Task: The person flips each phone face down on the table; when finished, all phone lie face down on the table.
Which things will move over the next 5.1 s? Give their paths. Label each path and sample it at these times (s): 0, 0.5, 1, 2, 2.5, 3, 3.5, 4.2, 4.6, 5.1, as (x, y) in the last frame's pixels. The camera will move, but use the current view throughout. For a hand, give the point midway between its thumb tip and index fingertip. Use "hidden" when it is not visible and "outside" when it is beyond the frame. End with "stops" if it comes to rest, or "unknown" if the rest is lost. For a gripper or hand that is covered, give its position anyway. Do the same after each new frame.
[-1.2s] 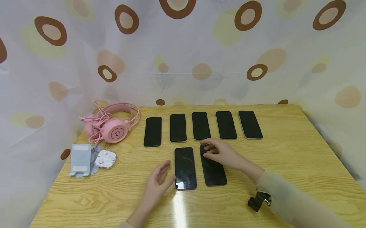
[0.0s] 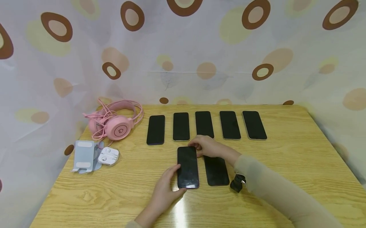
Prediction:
pink-backed smartphone: (188, 167) (188, 167) (187, 165) (178, 166) (179, 167) (182, 167) stops
left hand: (187, 174) (188, 174) (188, 174) (182, 172) (180, 172) (182, 173) (193, 170) (214, 168) (216, 171) (216, 172)
right hand: (195, 149) (197, 149) (191, 144) (178, 145) (177, 147) (180, 150) (195, 147) (220, 143) (220, 146) (221, 149)

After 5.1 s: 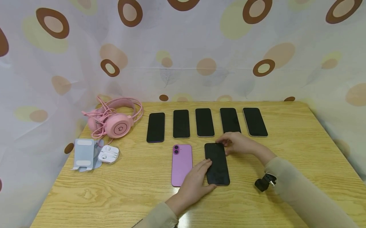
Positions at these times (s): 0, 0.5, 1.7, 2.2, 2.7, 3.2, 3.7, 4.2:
pink-backed smartphone: (217, 164) (217, 162) (204, 160) (204, 161) (210, 160) stops
left hand: (217, 170) (216, 169) (210, 167) (206, 166) (211, 166) (212, 167) (205, 153) (161, 131)
right hand: (222, 146) (222, 144) (205, 139) (199, 141) (203, 142) (204, 144) (202, 142) (179, 127)

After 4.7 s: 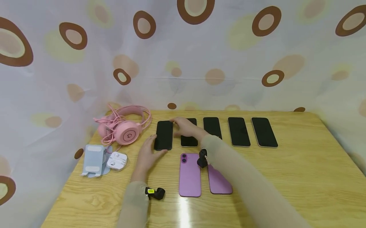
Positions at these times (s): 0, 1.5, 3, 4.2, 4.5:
dark blue-backed smartphone: (164, 136) (164, 134) (156, 132) (158, 135) (159, 136)
left hand: (167, 141) (167, 141) (160, 137) (159, 141) (159, 141)
right hand: (176, 127) (173, 123) (161, 120) (166, 127) (166, 127)

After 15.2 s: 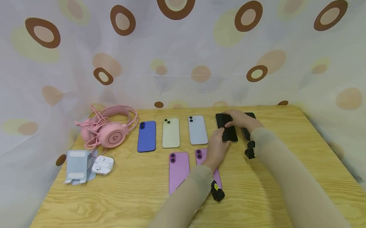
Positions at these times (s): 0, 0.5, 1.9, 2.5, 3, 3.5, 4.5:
black-screened silver-edged smartphone: (248, 131) (248, 131) (248, 131) (248, 131) (248, 131) (248, 131) (256, 135)
left hand: (230, 134) (230, 135) (233, 131) (227, 133) (228, 133) (239, 133) (254, 142)
right hand: (226, 119) (227, 120) (222, 110) (222, 120) (222, 120) unknown

